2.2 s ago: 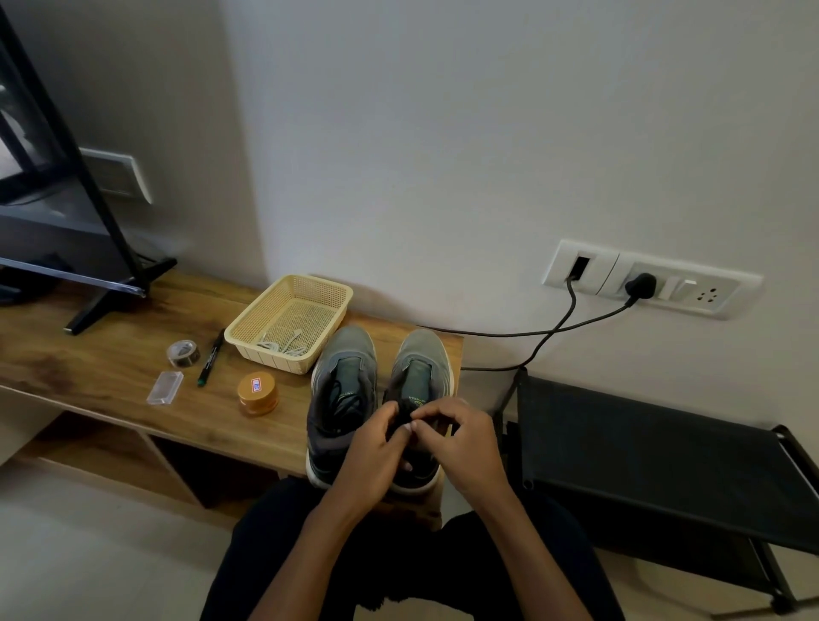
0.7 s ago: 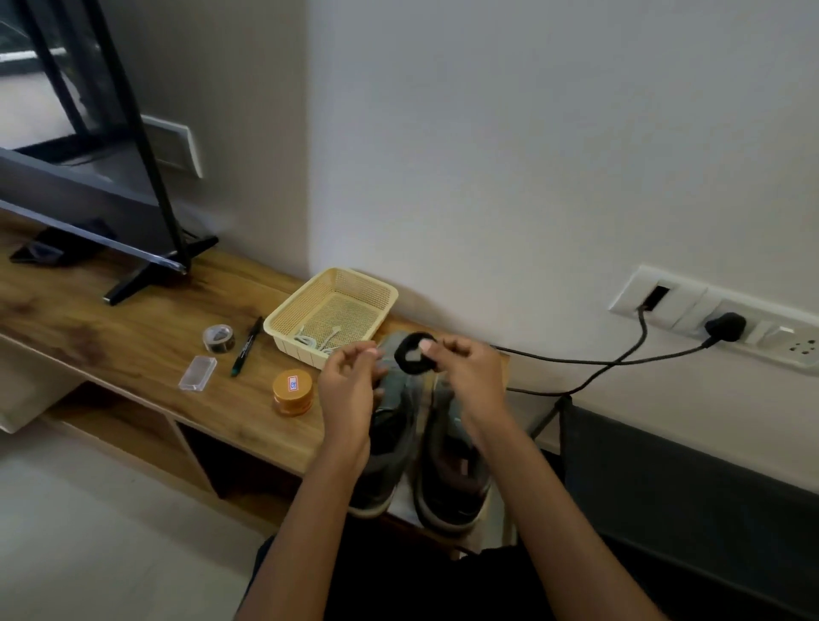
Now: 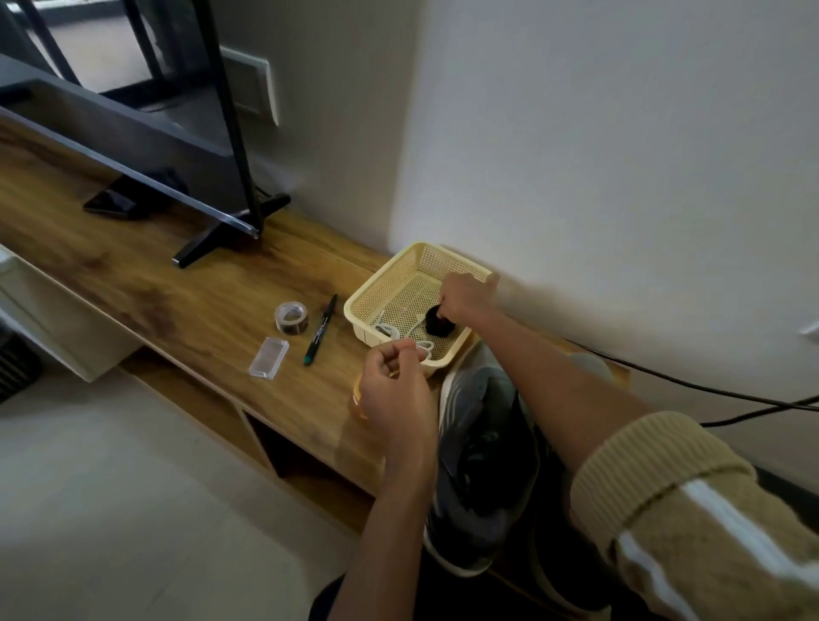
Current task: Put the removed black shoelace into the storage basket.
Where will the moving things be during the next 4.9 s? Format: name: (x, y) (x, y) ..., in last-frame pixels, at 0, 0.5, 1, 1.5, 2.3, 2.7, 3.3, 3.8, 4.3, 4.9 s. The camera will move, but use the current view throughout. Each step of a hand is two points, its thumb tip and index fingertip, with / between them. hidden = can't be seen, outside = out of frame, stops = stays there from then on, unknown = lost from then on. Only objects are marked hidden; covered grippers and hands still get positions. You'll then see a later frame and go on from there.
black shoelace: (439, 321) (481, 319) stops
black shoelace: (480, 458) (480, 458) (480, 458) (467, 478) (532, 415) (551, 418) (544, 381) (491, 342) (538, 374) (488, 323)
left hand: (404, 349)/(415, 337) (413, 353)/(422, 345) (429, 411)/(435, 407) (449, 460)/(446, 473) (551, 381)/(558, 380) (572, 317)/(583, 321) (552, 364)/(576, 380) (482, 305)/(497, 290) (547, 330)/(573, 385) (491, 305)/(509, 301)
right hand: (442, 304)/(445, 307) (466, 287)/(457, 294) (544, 421)/(531, 424) (474, 468)/(471, 459) (560, 374)/(556, 377) (579, 358)/(581, 373) (599, 355)/(593, 344) (550, 385)/(544, 389) (591, 349)/(594, 352) (557, 385)/(548, 394)

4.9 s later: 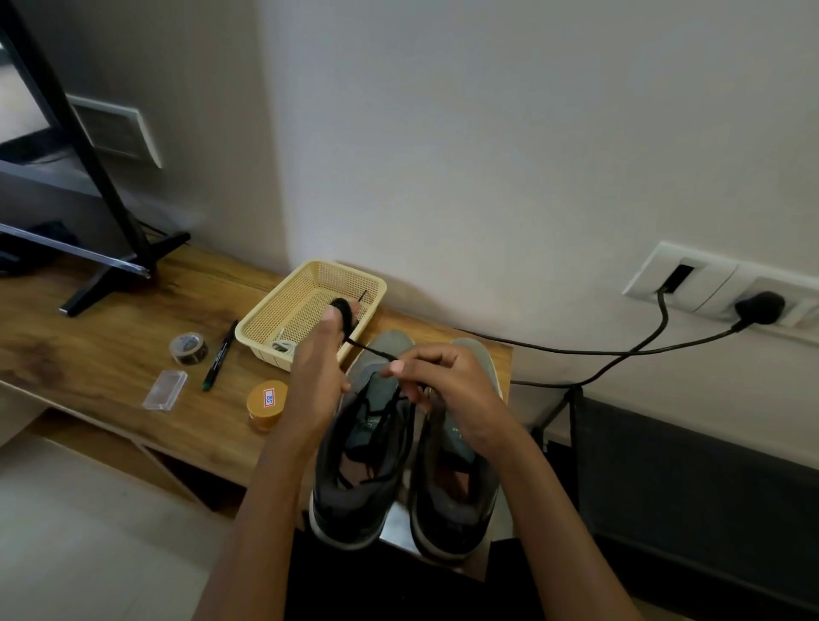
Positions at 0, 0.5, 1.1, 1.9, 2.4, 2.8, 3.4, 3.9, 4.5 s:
black shoelace: (346, 323) (384, 329) (390, 366) (386, 371) (353, 325) (387, 368) (379, 347) (357, 321) (383, 365)
left hand: (328, 306)/(358, 302) (333, 298)/(404, 313) (369, 316)/(406, 371) (360, 317)/(407, 370) (325, 306)/(369, 306) (355, 308)/(411, 369) (364, 315)/(402, 344) (320, 305)/(377, 300) (352, 309)/(402, 365)
right hand: (386, 364)/(381, 373) (405, 345)/(392, 367) (415, 332)/(407, 355) (422, 327)/(410, 348) (384, 364)/(374, 377) (420, 329)/(419, 356) (405, 344)/(395, 354) (397, 358)/(386, 359) (423, 340)/(414, 333)

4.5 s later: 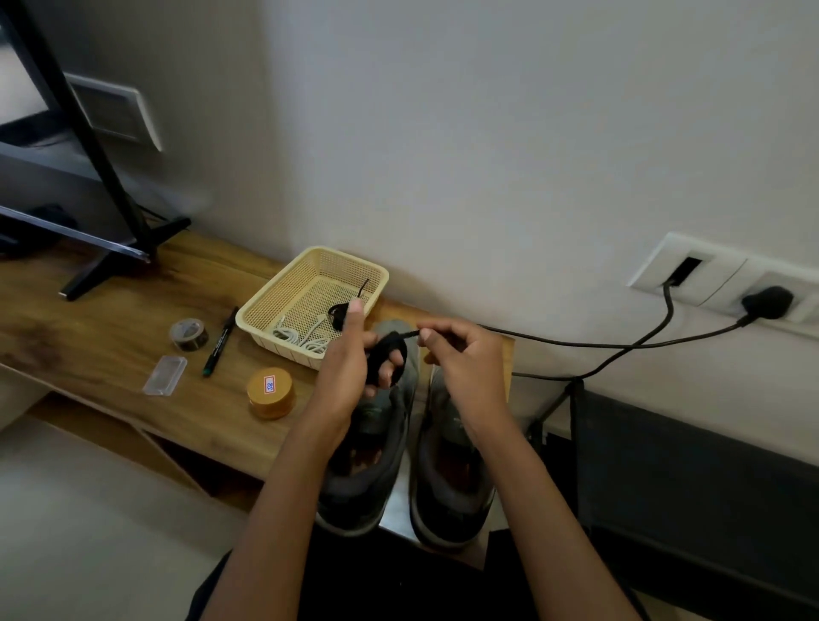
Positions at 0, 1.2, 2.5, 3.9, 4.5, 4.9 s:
black shoelace: (385, 353) (393, 343) (398, 344) (318, 300) stops
white shoelace: (315, 341) (315, 341) (315, 341) (315, 341) (307, 339) (305, 323)
left hand: (355, 296)/(404, 354) (383, 355)/(406, 343) (395, 348)/(393, 328) (282, 316)/(288, 306) (256, 324)/(264, 309) (255, 326)/(263, 309)
right hand: (426, 329)/(417, 321) (407, 354)/(401, 313) (403, 353)/(401, 335) (333, 278)/(329, 278) (312, 333)/(317, 327) (317, 310)/(317, 312)

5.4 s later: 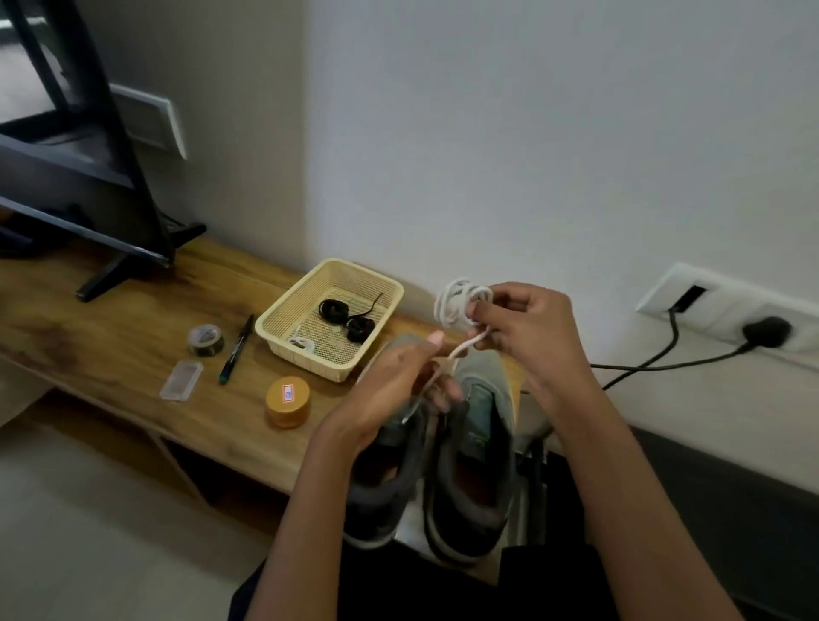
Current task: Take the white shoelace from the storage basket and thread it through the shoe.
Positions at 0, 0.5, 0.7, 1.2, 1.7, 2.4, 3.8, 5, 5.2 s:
white shoelace: (461, 305) (560, 348) (534, 338) (488, 316) (470, 358) (486, 357) (508, 352) (500, 365) (498, 365)
left hand: (441, 337)/(466, 358) (408, 333)/(411, 324) (401, 325)/(399, 311) (331, 341)/(324, 312) (376, 324)/(367, 301) (453, 326)/(438, 298) (491, 378)/(490, 357) (486, 406)/(501, 390) (494, 402)/(503, 388)
right hand: (465, 309)/(467, 306) (552, 351)/(559, 352) (540, 339)/(539, 339) (528, 324)/(528, 313) (520, 334)/(511, 336) (471, 327)/(473, 322) (525, 353)/(521, 349) (508, 396)/(511, 397) (508, 393)/(510, 397)

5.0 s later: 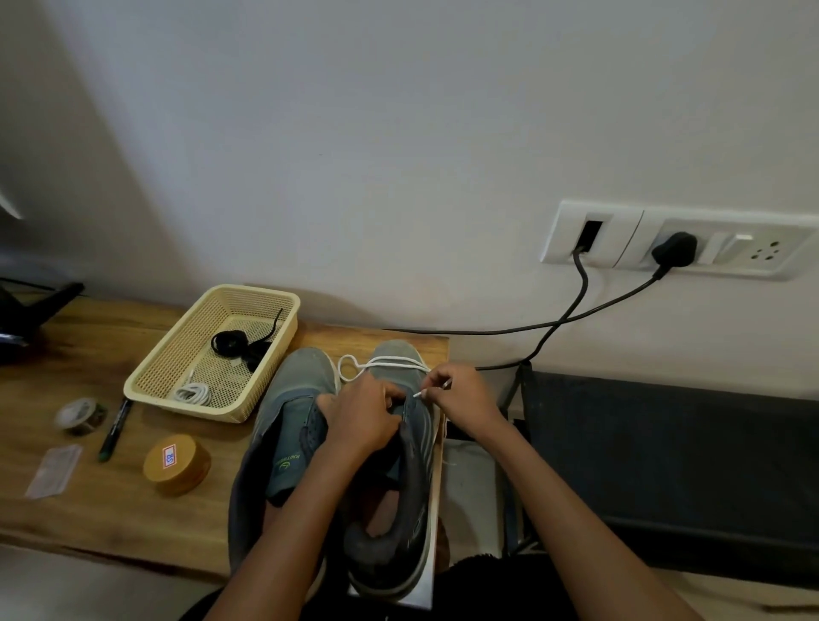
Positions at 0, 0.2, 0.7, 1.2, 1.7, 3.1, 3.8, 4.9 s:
white shoelace: (390, 364) (389, 363) (398, 363) (400, 365) (405, 365) (396, 370) (394, 361) (287, 360)
left hand: (397, 408)/(413, 384) (402, 402)/(413, 383) (409, 404)/(411, 382) (405, 409)/(410, 390) (406, 393)/(399, 398) (367, 363)/(367, 364) (400, 386)/(399, 373) (131, 318)/(136, 317)
right hand: (421, 390)/(419, 392) (421, 386)/(420, 391) (421, 383)/(418, 386) (411, 399)/(413, 396) (412, 397)/(409, 393) (396, 386)/(426, 389) stops

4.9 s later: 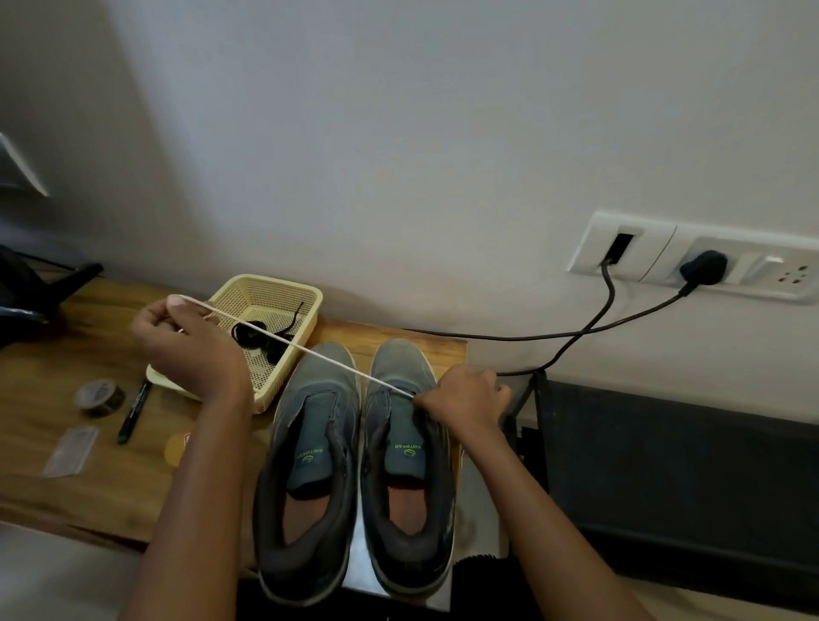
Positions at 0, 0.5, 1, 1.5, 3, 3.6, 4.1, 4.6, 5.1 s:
white shoelace: (314, 353) (394, 386) (425, 350) (415, 351) (397, 368) (395, 367) (393, 364) (395, 372) (405, 377)
left hand: (166, 302)/(169, 301) (404, 331)/(401, 331) (351, 305)/(354, 308) (413, 325)/(419, 326) (394, 392)/(372, 390) (364, 384)/(370, 385) (368, 386)/(371, 383) (375, 379)/(374, 386) (359, 368)/(355, 366)
right hand: (415, 390)/(438, 395) (411, 333)/(403, 326) (499, 310)/(492, 313) (433, 310)/(428, 309) (397, 385)/(401, 386) (397, 378)/(396, 380) (396, 384)/(395, 394) (396, 378)/(393, 378) (407, 397)/(430, 381)

